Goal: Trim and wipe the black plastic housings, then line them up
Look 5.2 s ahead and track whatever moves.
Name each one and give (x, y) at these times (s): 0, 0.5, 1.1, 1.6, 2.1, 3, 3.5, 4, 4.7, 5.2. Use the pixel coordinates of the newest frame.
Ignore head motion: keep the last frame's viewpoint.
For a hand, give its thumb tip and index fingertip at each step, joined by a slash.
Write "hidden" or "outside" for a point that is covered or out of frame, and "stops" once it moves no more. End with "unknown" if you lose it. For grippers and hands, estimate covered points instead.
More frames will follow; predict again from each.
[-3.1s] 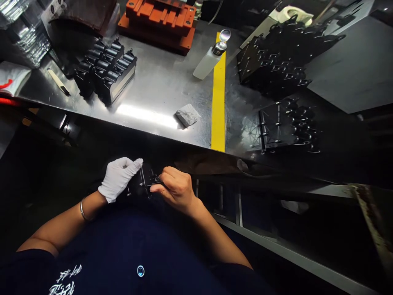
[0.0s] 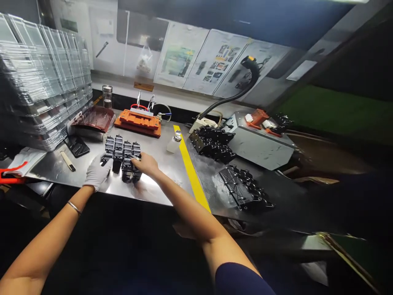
black plastic housing: (136, 161) (134, 142) stops
black plastic housing: (217, 135) (217, 135) (225, 137) (241, 139) (163, 215) (140, 211) (140, 209) (137, 209) (138, 209) (133, 203)
thin metal trimming knife: (138, 157) (155, 145) hidden hidden (191, 183) (183, 139) (159, 194) (162, 196) (161, 184) (178, 177)
folded grey wiping cloth: (172, 184) (172, 184) (172, 184) (172, 184) hidden hidden (149, 185) (139, 186) (155, 179) (170, 181)
left hand: (109, 159)/(105, 152) (120, 161)/(114, 148) (128, 193)/(128, 180) (133, 187)/(128, 178) (159, 212)/(167, 214) (134, 208)/(148, 212) (142, 212)/(148, 216) (138, 211)/(145, 214) (138, 210)/(146, 214) (133, 201)/(137, 199)
right hand: (133, 158)/(138, 158) (151, 145)/(153, 139) (209, 133)/(209, 124) (236, 142)/(246, 134) (179, 187)/(175, 175) (178, 144)/(182, 140) (149, 196)/(147, 186) (140, 194)/(138, 182) (153, 185)/(153, 176) (172, 177)/(175, 171)

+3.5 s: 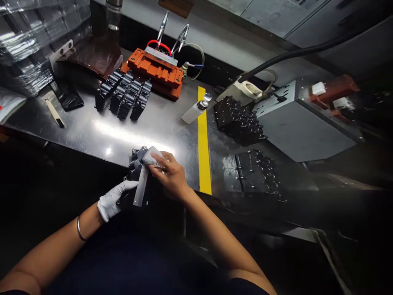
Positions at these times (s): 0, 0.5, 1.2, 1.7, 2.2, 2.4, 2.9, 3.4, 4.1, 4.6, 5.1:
black plastic housing: (138, 178) (138, 182) (139, 185) (140, 185) (145, 188) (144, 186) (143, 188) (143, 188) (146, 187) (145, 187) (147, 202)
thin metal trimming knife: (161, 167) (164, 170) (166, 157) (189, 152) (175, 174) (178, 173) (179, 171) (178, 184) (179, 179) (176, 185) (172, 186)
folded grey wiping cloth: (152, 157) (139, 155) (159, 149) (177, 154) stops
left hand: (139, 184)/(145, 189) (134, 182)/(141, 186) (134, 181)/(143, 185) (129, 174)/(135, 171) (139, 185)/(134, 173) (139, 185)/(135, 172) (138, 184)/(135, 172) (138, 184)/(135, 172) (138, 184)/(133, 170) (138, 184)/(134, 171) (139, 195)/(139, 179)
right hand: (149, 168)/(149, 156) (140, 164)/(139, 151) (156, 156)/(158, 146) (182, 151)/(187, 144) (160, 164)/(163, 170) (159, 161)/(163, 168) (160, 162)/(165, 168) (157, 175)/(162, 182) (156, 175)/(161, 179) (158, 177)/(161, 184) (157, 182)/(160, 186)

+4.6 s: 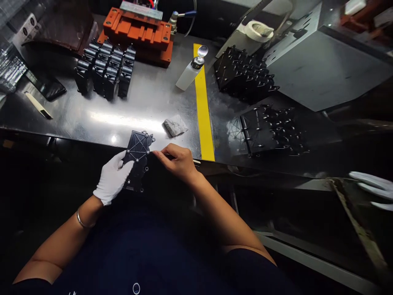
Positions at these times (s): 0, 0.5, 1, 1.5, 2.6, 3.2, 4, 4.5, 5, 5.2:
black plastic housing: (137, 160) (138, 167) (133, 170) hidden (115, 168) (95, 177) (92, 171) (116, 169) (130, 189) (127, 202)
thin metal trimming knife: (175, 157) (171, 157) (174, 181) (148, 180) (158, 191) (139, 183) (150, 186) (148, 203) (161, 173) (168, 171)
left hand: (135, 162)/(131, 150) (137, 171)/(137, 157) (115, 188)/(118, 169) unknown
right hand: (155, 152)/(161, 158) (154, 156)/(159, 160) (158, 174)/(156, 167) (149, 183)/(143, 180) (137, 187)/(143, 170) (136, 185)/(136, 183) (145, 186)/(141, 182) (143, 202)/(137, 199) (153, 170)/(150, 169) (162, 170)/(159, 167)

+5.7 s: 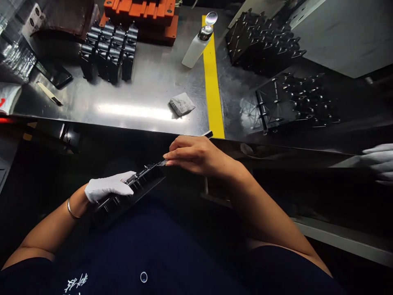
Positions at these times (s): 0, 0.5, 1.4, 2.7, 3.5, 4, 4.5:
black plastic housing: (129, 193) (138, 179) (142, 166) (141, 174) (141, 180) (142, 176) (139, 163)
thin metal trimming knife: (187, 148) (168, 150) (186, 164) (186, 167) (169, 174) (167, 175) (164, 161)
left hand: (133, 191)/(143, 184) (145, 175)/(143, 165) (141, 179)/(131, 156) (135, 179)/(137, 168) (137, 184)/(141, 172) (139, 179)/(141, 170) (133, 160)/(123, 138)
right hand: (169, 163)/(164, 160) (162, 149)/(156, 152) (156, 173)/(175, 172) (166, 166)/(171, 174) (157, 202)/(166, 179) (154, 191)/(172, 179) (149, 165)/(154, 167)

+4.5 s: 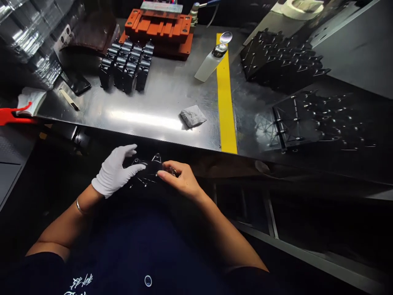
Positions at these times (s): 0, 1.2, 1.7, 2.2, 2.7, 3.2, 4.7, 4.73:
black plastic housing: (146, 171) (139, 171) (138, 172) (138, 171) (135, 171) (145, 195) (143, 177) (142, 177)
thin metal trimming knife: (172, 171) (168, 169) (168, 176) (162, 197) (165, 184) (186, 182) (169, 198) (169, 197)
left hand: (141, 167)/(133, 145) (137, 170)/(142, 166) (135, 170)/(140, 165) (140, 183)/(144, 167) (141, 174)/(144, 167) (143, 183)/(147, 194) (149, 188)/(155, 178) (148, 187)/(155, 177)
right hand: (157, 174)/(161, 176) (163, 169)/(164, 169) (161, 177)/(161, 178) (155, 223)/(165, 209) (156, 195)/(165, 192) (171, 195)/(168, 162) (165, 220)/(174, 205) (163, 216)/(174, 204)

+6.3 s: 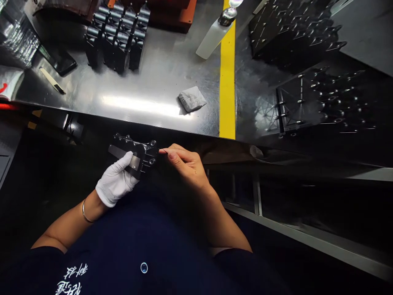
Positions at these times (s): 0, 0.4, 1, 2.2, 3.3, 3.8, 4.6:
black plastic housing: (134, 154) (134, 157) (136, 159) (113, 153) (117, 154) (128, 159) (133, 161)
thin metal trimming knife: (170, 154) (161, 159) (168, 169) (163, 171) (178, 171) (187, 179) (184, 171)
left hand: (129, 155)/(137, 147) (132, 157)/(140, 151) (133, 160)/(139, 151) (138, 165)/(127, 145) (138, 164)/(138, 160) (140, 165)/(143, 159) (144, 166)/(146, 162)
right hand: (169, 153)/(158, 155) (161, 157)/(152, 164) (163, 168)/(157, 167) (158, 170)/(153, 179) (159, 164)/(158, 168) (164, 188)/(169, 191) (160, 181)/(169, 186)

